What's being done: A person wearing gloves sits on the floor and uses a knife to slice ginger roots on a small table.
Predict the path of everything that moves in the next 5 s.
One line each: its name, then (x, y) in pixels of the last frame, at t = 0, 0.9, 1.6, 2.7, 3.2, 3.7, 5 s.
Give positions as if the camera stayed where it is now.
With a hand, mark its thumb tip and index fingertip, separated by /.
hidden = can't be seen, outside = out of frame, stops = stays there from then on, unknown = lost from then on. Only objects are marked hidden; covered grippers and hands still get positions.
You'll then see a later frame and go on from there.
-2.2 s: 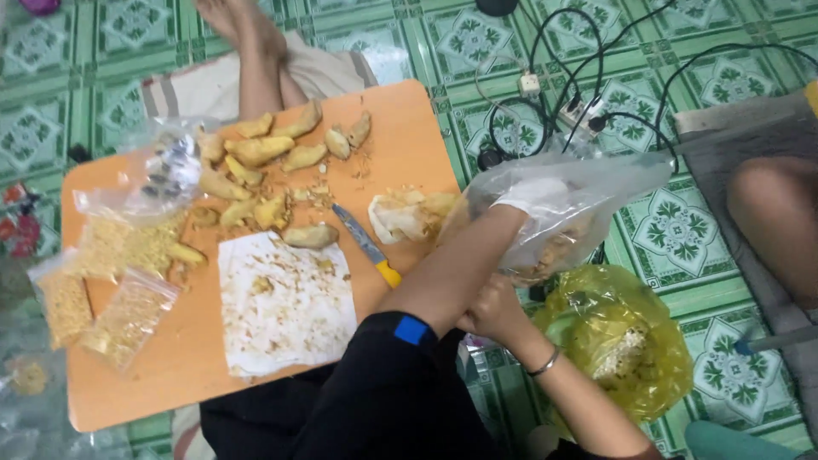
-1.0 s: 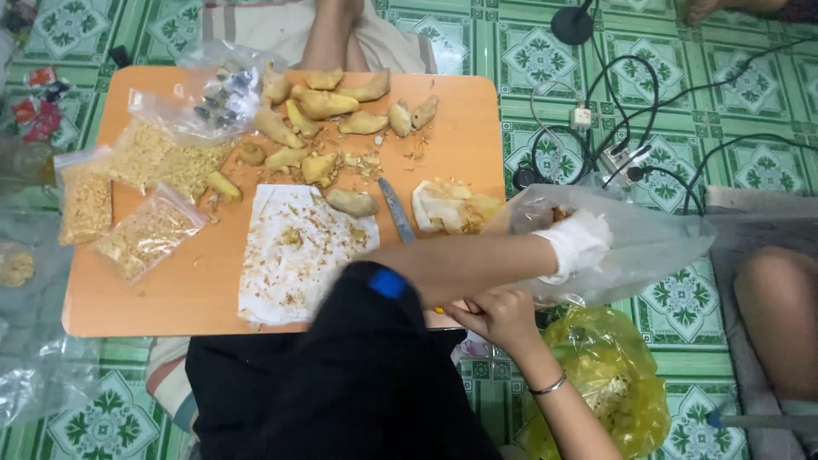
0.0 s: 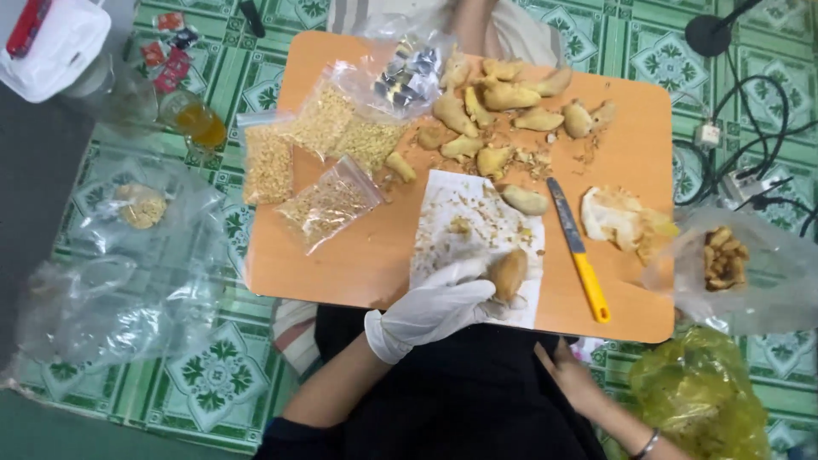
tapered brown ginger piece: (509, 275) (427, 270) (439, 276) (450, 285) (450, 278) stops
yellow-handled knife: (578, 249) (581, 252) (540, 261) (526, 289) (517, 299) (598, 271) (553, 298)
left hand: (482, 291)/(511, 260) (438, 296)/(424, 244) (450, 301)/(438, 244) (450, 311)/(450, 256) (452, 311)/(450, 255) (453, 307)/(451, 253) (457, 313)/(458, 252)
right hand: (536, 352)/(549, 335) (590, 293)/(601, 283) (545, 282)/(534, 264) (529, 298)/(531, 283) (518, 301)/(526, 296) (576, 299)/(575, 272) (545, 284)/(551, 304)

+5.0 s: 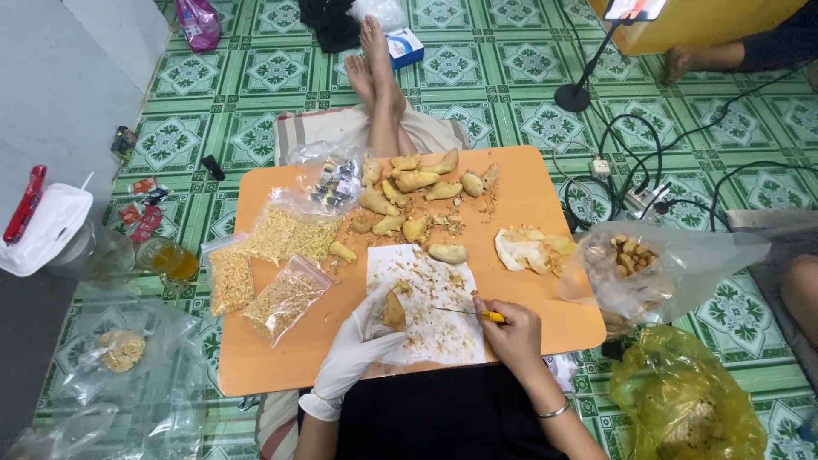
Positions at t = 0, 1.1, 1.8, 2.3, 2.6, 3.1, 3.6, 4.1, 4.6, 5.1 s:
tapered brown ginger piece: (395, 313) (393, 310) (394, 312) (396, 313) (398, 317) (394, 313) (404, 329) (398, 314) (399, 317) (408, 335)
yellow-handled knife: (474, 313) (464, 320) (447, 323) (448, 321) (448, 315) (445, 325) (448, 313) (448, 327) (448, 328) (451, 314)
left hand: (400, 343)/(394, 286) (399, 341)/(391, 287) (398, 341)/(394, 288) (398, 342)/(395, 290) (399, 346)/(395, 290) (396, 346)/(394, 291) (406, 355)/(404, 303) (410, 351)/(395, 289) (408, 351)/(396, 290) (406, 363)/(402, 312)
right hand: (477, 304)/(487, 321) (470, 310)/(475, 312) (472, 310)/(472, 313) (473, 307)/(477, 315) (476, 302)/(481, 322) (471, 306)/(480, 330) (478, 300)/(484, 324) (476, 300)/(494, 337) stops

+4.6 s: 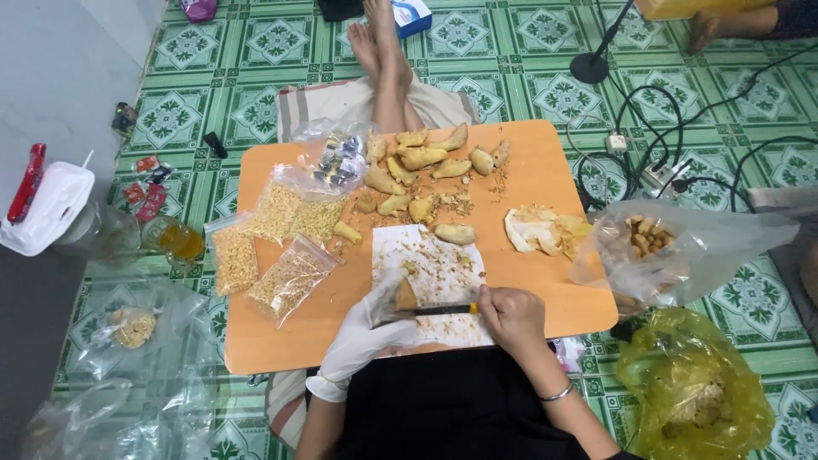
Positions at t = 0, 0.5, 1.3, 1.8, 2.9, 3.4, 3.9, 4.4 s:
tapered brown ginger piece: (405, 298) (415, 315) (415, 314) (417, 315) (406, 295) (404, 293) (405, 297) (401, 292)
yellow-handled knife: (455, 309) (458, 295) (457, 293) (457, 295) (455, 309) (455, 303) (458, 310) (475, 267)
left hand: (414, 332)/(402, 271) (413, 343)/(408, 292) (414, 344)/(410, 291) (416, 347)/(415, 292) (408, 321)/(396, 266) stops
right hand: (484, 283)/(501, 320) (491, 277)/(505, 317) (490, 276)/(504, 315) (491, 277)/(503, 319) (479, 287)/(486, 314) (483, 286)/(488, 311) (482, 289)/(493, 317) (499, 288)/(488, 277)

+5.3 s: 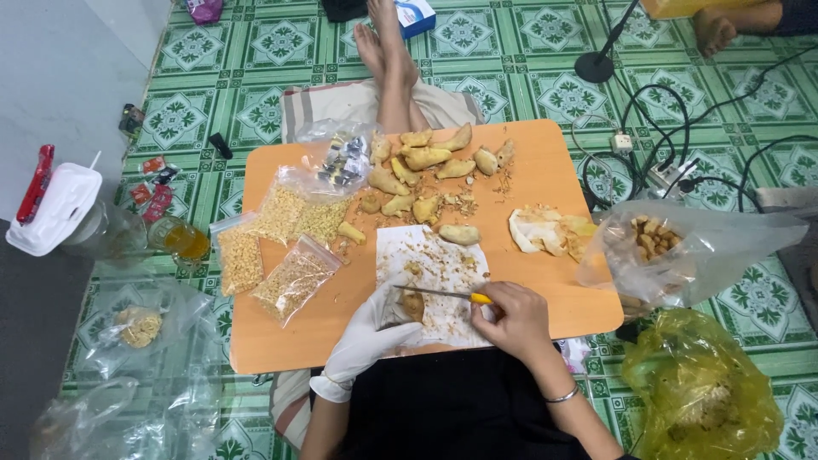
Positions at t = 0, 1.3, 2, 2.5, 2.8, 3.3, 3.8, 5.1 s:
yellow-handled knife: (456, 295) (452, 302) (462, 288) (455, 297) (455, 304) (453, 304) (454, 296) (452, 311)
left hand: (418, 331)/(408, 284) (416, 318)/(402, 271) (412, 323)/(396, 274) (417, 324)/(396, 276) (417, 325)/(399, 273) (415, 325)/(402, 275) (420, 328)/(404, 280) (419, 326)/(399, 269)

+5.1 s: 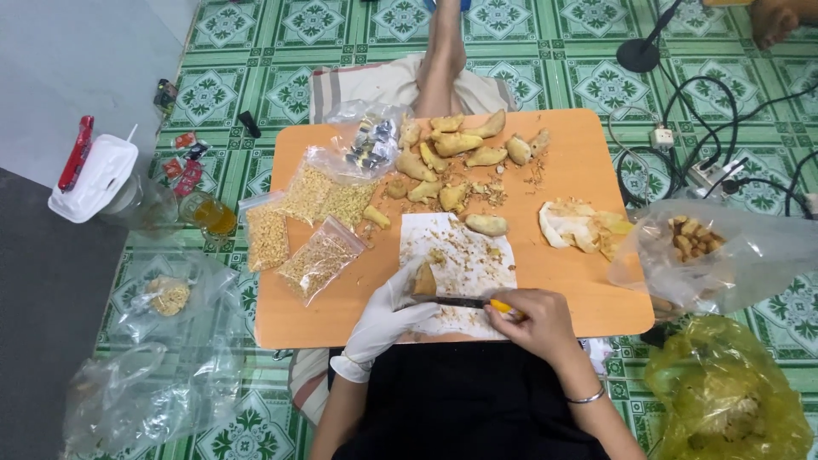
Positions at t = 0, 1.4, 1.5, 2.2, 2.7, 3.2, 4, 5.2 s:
yellow-handled knife: (476, 303) (480, 292) (477, 305) (482, 289) (481, 298) (484, 285) (478, 302) (471, 300)
left hand: (442, 315)/(423, 257) (436, 318)/(426, 269) (435, 316)/(427, 269) (438, 317)/(428, 268) (443, 325)/(429, 265) (443, 322)/(429, 269) (429, 311)/(425, 268) (420, 306)/(415, 263)
right hand: (492, 306)/(496, 296) (509, 279)/(526, 315) (507, 281)/(526, 316) (509, 277)/(529, 315) (511, 277)/(528, 316) (515, 275)/(527, 312) (506, 282)/(514, 312) (491, 314)/(486, 303)

